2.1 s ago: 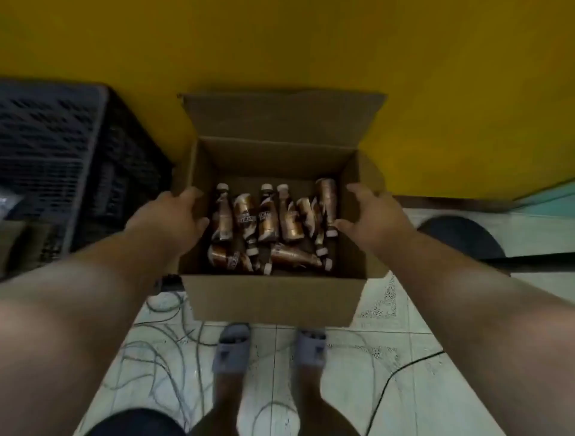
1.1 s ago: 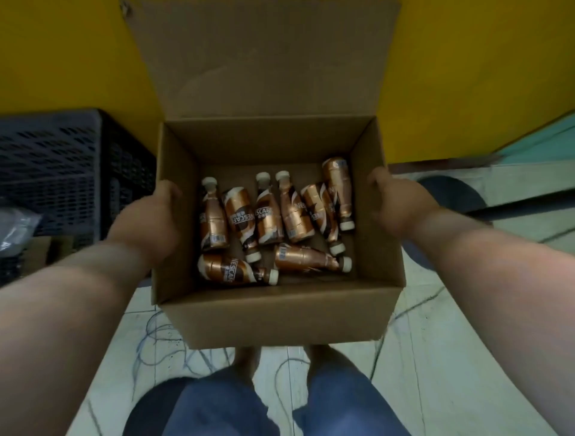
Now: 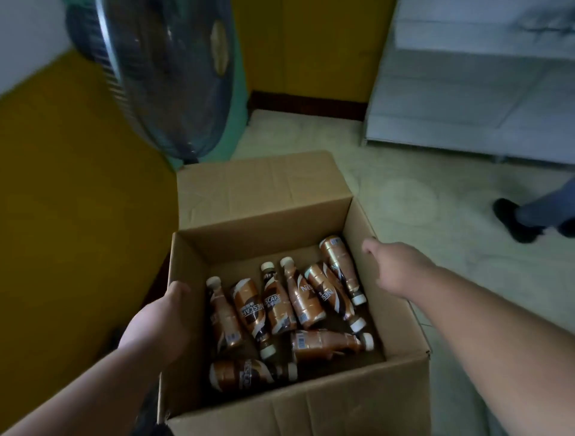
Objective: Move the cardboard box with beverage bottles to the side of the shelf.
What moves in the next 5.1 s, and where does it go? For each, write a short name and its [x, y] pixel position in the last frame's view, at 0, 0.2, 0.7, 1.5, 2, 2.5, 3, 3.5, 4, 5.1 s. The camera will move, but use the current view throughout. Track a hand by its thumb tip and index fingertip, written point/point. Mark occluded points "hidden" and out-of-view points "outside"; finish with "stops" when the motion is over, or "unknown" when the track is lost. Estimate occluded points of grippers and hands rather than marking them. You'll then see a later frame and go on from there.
open cardboard box: [286, 301] [343, 286] [446, 209] outside outside outside outside outside outside outside
left hand: [174, 328]/[187, 286] [247, 282]/[261, 250] [381, 156]/[400, 142] outside outside outside outside outside outside outside
right hand: [387, 270]/[365, 249] [458, 283]/[435, 258] [544, 259]/[557, 237] outside outside outside outside outside outside outside

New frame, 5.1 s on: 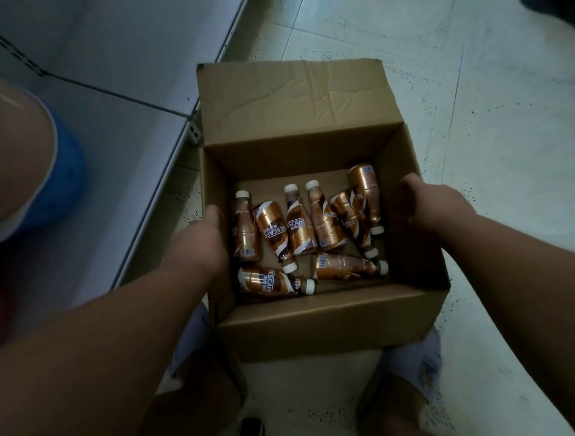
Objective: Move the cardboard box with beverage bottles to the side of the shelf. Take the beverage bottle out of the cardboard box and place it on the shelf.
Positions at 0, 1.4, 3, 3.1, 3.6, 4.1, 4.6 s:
brown Nescafe bottle: [274, 232] [278, 214] hidden hidden hidden hidden hidden
left hand: [220, 244]/[220, 213] [258, 233]/[248, 209] unknown
right hand: [415, 214]/[405, 180] [290, 205]/[304, 198] unknown

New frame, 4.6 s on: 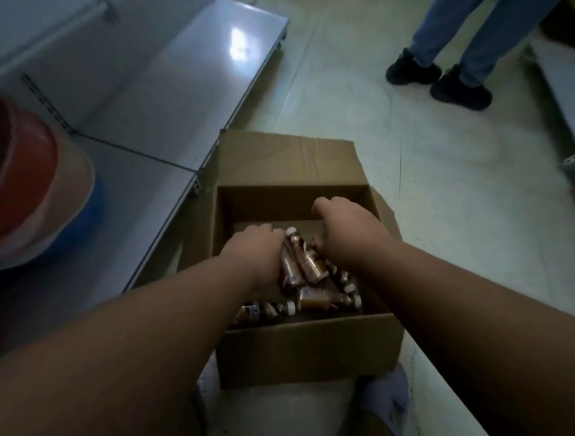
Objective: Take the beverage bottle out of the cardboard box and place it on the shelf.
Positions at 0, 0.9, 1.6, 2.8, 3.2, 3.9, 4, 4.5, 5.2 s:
brown Nescafe bottle: [289, 267] [283, 269] outside outside hidden hidden hidden hidden hidden
brown Nescafe bottle: [308, 258] [310, 265] outside hidden hidden hidden hidden hidden hidden
brown Nescafe bottle: [261, 312] [261, 312] [261, 312] [261, 312] [261, 312] [261, 312] [261, 312] [261, 312] [288, 305]
brown Nescafe bottle: [324, 299] [324, 299] [324, 299] [324, 299] [324, 299] [324, 299] [324, 299] [324, 299] [312, 276]
left hand: [281, 262]/[284, 244] [281, 242]/[278, 230] outside unknown
right hand: [313, 232]/[311, 211] [289, 240]/[292, 225] outside unknown

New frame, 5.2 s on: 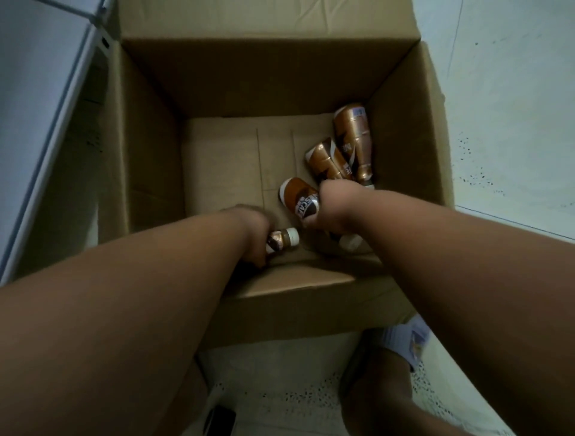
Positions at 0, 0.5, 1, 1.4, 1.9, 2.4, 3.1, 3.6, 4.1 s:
brown Nescafe bottle: [274, 242] [176, 210] hidden hidden hidden hidden hidden hidden hidden
brown Nescafe bottle: [307, 205] [257, 90] hidden hidden hidden hidden hidden hidden hidden
left hand: [265, 264]/[273, 240] [205, 240]/[195, 180] unknown
right hand: [304, 222]/[318, 203] [285, 73]/[303, 25] unknown

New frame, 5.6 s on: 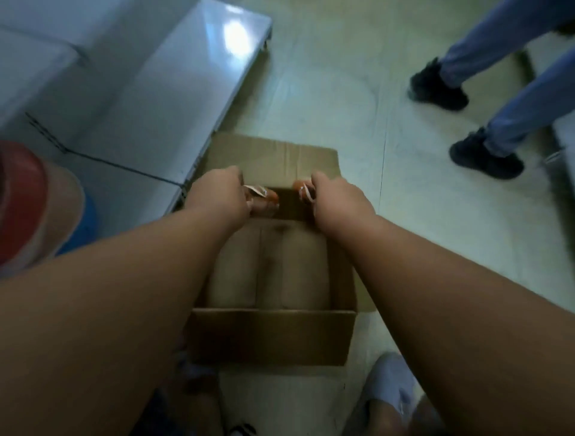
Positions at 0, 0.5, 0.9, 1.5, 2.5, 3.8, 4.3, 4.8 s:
brown Nescafe bottle: [259, 200] outside outside outside outside stops
brown Nescafe bottle: [305, 191] [24, 56] outside outside outside stops
left hand: [278, 204]/[242, 192] outside outside outside unknown
right hand: [321, 199]/[313, 191] outside outside outside unknown

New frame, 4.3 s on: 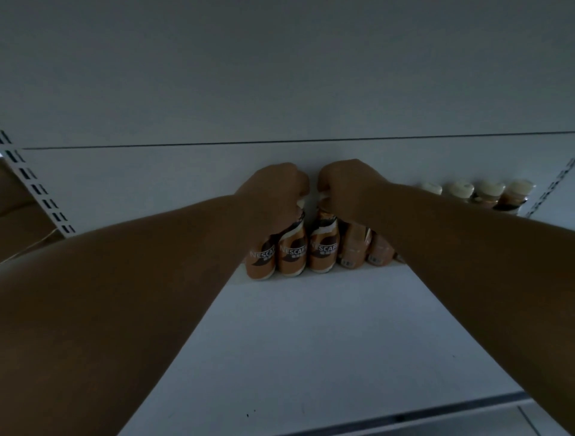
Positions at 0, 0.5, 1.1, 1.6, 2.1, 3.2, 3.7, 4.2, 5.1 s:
brown Nescafe bottle: [292, 246] [292, 247] [299, 256] [299, 256] [299, 256] [299, 256] [299, 256] [299, 256] hidden
brown Nescafe bottle: [323, 241] [324, 241] [332, 249] [332, 249] [332, 249] [332, 249] [332, 249] [332, 249] hidden
brown Nescafe bottle: [354, 245] [354, 245] [354, 245] [354, 245] [366, 236] [357, 238] [353, 239] [354, 252] [354, 252]
brown Nescafe bottle: [381, 250] [381, 250] [381, 250] [381, 250] [399, 233] [391, 235] stops
brown Nescafe bottle: [429, 191] [429, 191] [429, 191] [429, 191] [429, 191] [429, 191] [429, 191] [429, 191] [433, 230]
brown Nescafe bottle: [458, 192] [458, 192] [458, 192] [458, 192] [458, 192] [458, 192] [458, 192] [458, 192] [460, 229]
left hand: [298, 202]/[303, 191] [301, 202]/[304, 187] [299, 200]/[303, 188] [371, 197]/[374, 182] [372, 202]/[378, 186] [369, 194]/[376, 180] [371, 193]/[375, 185] [392, 203]/[392, 193] [443, 191]/[436, 184]
right hand: [323, 198]/[322, 185] [325, 203]/[317, 187] [328, 197]/[319, 183] [407, 194]/[396, 180] [388, 193]/[392, 185] [383, 200]/[391, 189] [381, 196]/[390, 185] [456, 207]/[457, 193] [461, 191]/[454, 180]

